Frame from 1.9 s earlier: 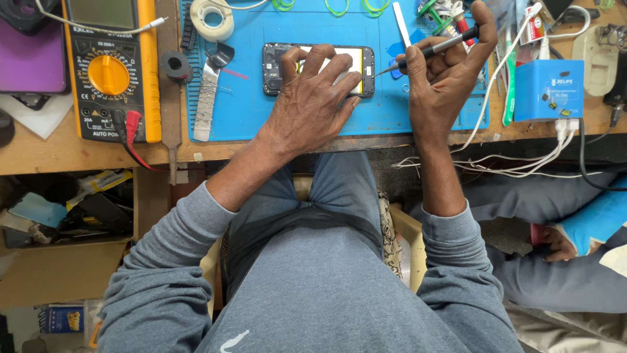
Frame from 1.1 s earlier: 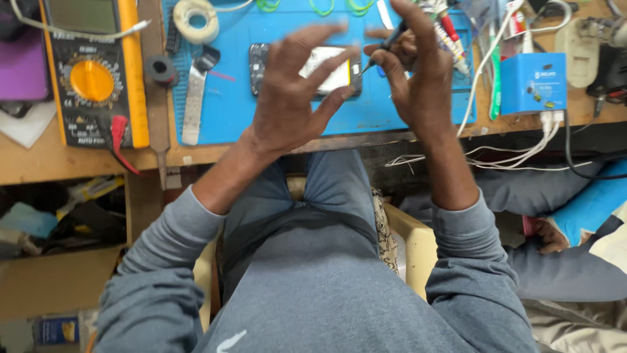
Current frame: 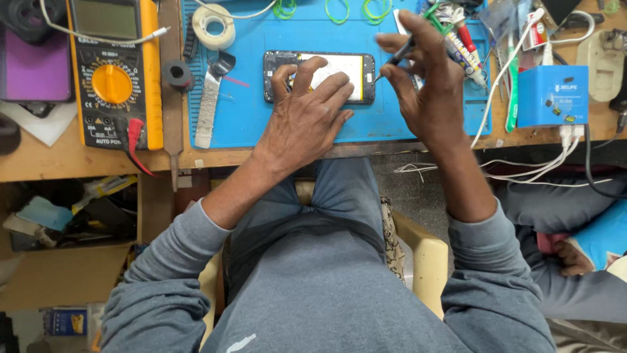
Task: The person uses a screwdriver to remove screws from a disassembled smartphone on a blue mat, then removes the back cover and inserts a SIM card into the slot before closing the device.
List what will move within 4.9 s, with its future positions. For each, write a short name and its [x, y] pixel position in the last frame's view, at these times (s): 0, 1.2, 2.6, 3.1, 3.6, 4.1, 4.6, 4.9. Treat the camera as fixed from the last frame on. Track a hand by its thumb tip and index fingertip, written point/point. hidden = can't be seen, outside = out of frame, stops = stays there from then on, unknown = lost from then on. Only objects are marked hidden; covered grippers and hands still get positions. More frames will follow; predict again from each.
black and silver precision screwdriver: [399, 56] [404, 56] outside outside outside outside [431, 58] [428, 61]
left hand: [345, 118]/[343, 88] [351, 115]/[349, 90] [341, 95]/[333, 87] [343, 94]/[335, 88] [343, 93]/[335, 86] [331, 91]/[332, 78] [360, 102]/[363, 62] [362, 108]/[362, 70]
right hand: [382, 65]/[411, 27] [385, 61]/[419, 16] outside outside outside outside [420, 52]/[466, 33] [418, 55]/[462, 35]

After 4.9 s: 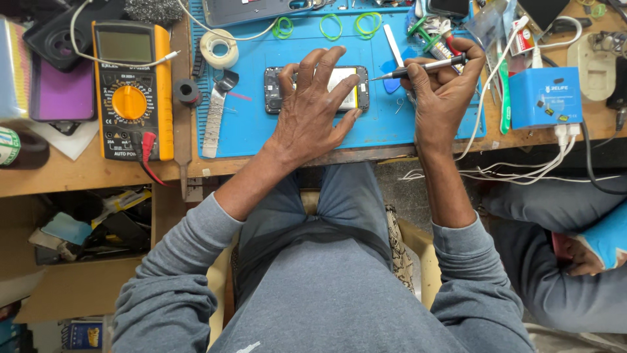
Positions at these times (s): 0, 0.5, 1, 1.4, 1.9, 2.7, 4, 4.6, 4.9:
black and silver precision screwdriver: [420, 69] [419, 70] [424, 69] [421, 71] [421, 71] [389, 53] [395, 51] [390, 49] [405, 33]
left hand: [359, 116]/[357, 81] [362, 118]/[361, 81] [363, 116]/[361, 83] [364, 115]/[359, 82] [363, 115]/[360, 84] [362, 116]/[359, 76] [309, 115]/[280, 60] [310, 115]/[279, 62] [314, 109]/[283, 56]
right hand: [409, 64]/[451, 43] [409, 64]/[449, 43] [413, 65]/[455, 48] [410, 67]/[450, 50] [408, 68]/[449, 49] [369, 54]/[391, 16] [377, 57]/[400, 8] [376, 59]/[394, 10] [388, 36]/outside

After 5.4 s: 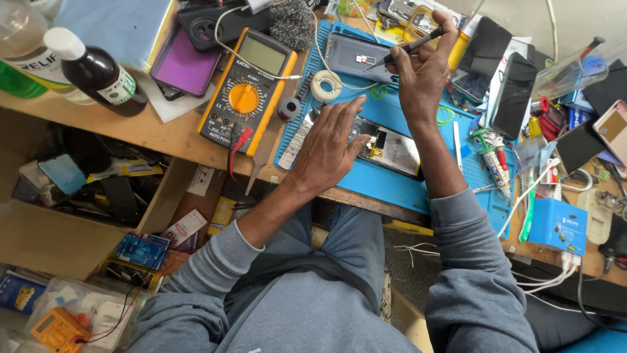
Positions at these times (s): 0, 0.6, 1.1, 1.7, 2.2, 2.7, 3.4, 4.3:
black and silver precision screwdriver: [405, 50] [413, 52] [426, 55] [476, 185] [471, 183] [470, 185] [455, 170] [451, 172]
left hand: [368, 137]/[360, 95] [368, 138]/[364, 97] [367, 140]/[365, 100] [366, 158]/[374, 126] [366, 159]/[371, 126] [366, 158]/[372, 126] [363, 166]/[362, 115] [364, 164]/[371, 130]
right hand: [396, 46]/[437, 18] [406, 48]/[451, 21] [416, 48]/[462, 24] [466, 177]/[521, 177] [460, 179]/[510, 176] [460, 180]/[513, 178] [440, 165]/[475, 148] [435, 167]/[472, 152]

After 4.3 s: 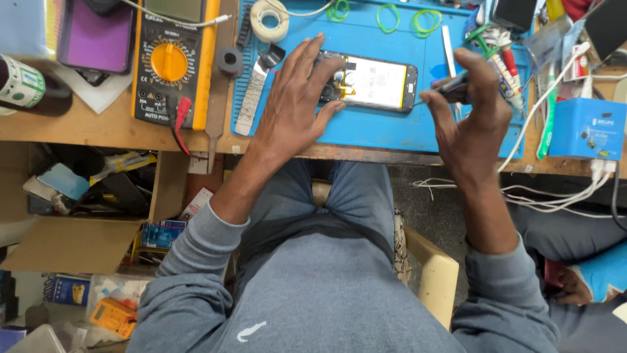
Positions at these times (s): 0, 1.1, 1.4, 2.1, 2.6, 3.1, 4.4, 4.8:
black and silver precision screwdriver: [442, 91] [444, 88] [440, 89] outside outside outside [466, 100] [466, 101]
left hand: [342, 105]/[340, 61] [341, 105]/[327, 42] [340, 107]/[324, 48] [342, 91]/[320, 34] [339, 87]/[320, 36] [339, 93]/[323, 38] [338, 101]/[318, 43] [338, 104]/[319, 44]
right hand: [423, 89]/[463, 58] [426, 93]/[459, 55] [426, 97]/[456, 62] outside outside outside [456, 92]/[512, 74] [458, 94]/[513, 77]

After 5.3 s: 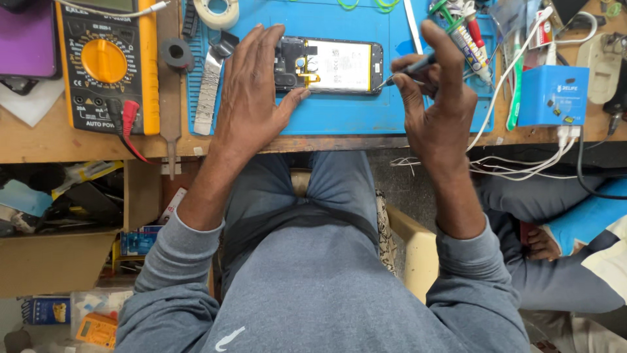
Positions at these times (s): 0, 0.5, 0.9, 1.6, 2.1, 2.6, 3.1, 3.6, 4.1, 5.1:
black and silver precision screwdriver: [411, 69] [414, 73] [409, 71] [411, 66] [412, 74] outside outside outside outside [429, 14]
left hand: [305, 92]/[277, 26] [305, 92]/[277, 27] [305, 92]/[278, 27] [305, 92]/[277, 27] [306, 89]/[276, 28] [306, 77]/[275, 16] [305, 76]/[280, 17] [306, 76]/[281, 19] [307, 85]/[286, 27] [351, 45]/[366, 38]
right hand: [397, 78]/[432, 42] [386, 70]/[429, 34] [388, 77]/[424, 41] [390, 72]/[425, 27] [388, 71]/[426, 36] outside outside outside outside outside

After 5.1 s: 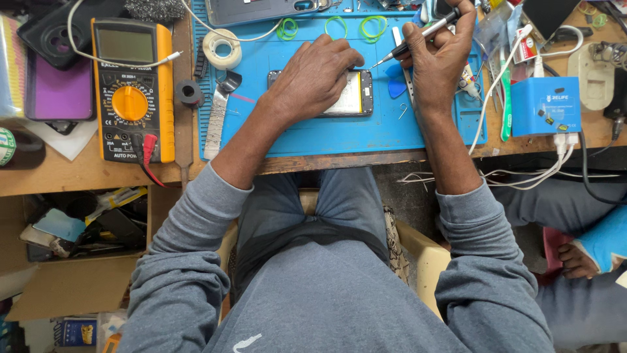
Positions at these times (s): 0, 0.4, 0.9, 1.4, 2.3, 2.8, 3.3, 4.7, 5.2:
black and silver precision screwdriver: [416, 39] [416, 39] [416, 40] [417, 39] [386, 41] [386, 37] [384, 41] [431, 31] [496, 73]
left hand: [344, 73]/[358, 65] [343, 81]/[363, 69] [342, 82]/[359, 68] [349, 83]/[362, 70] [359, 122]/[361, 75] [360, 121]/[364, 73] [360, 121]/[361, 76] [361, 116]/[367, 70] [349, 108]/[374, 51]
right hand: [405, 27]/[443, 5] [408, 31]/[450, 2] [407, 33]/[448, 5] [404, 32]/[447, 3] [379, 48]/[391, 3] [375, 49]/outside [372, 48]/outside [411, 26]/outside [487, 81]/[500, 60]

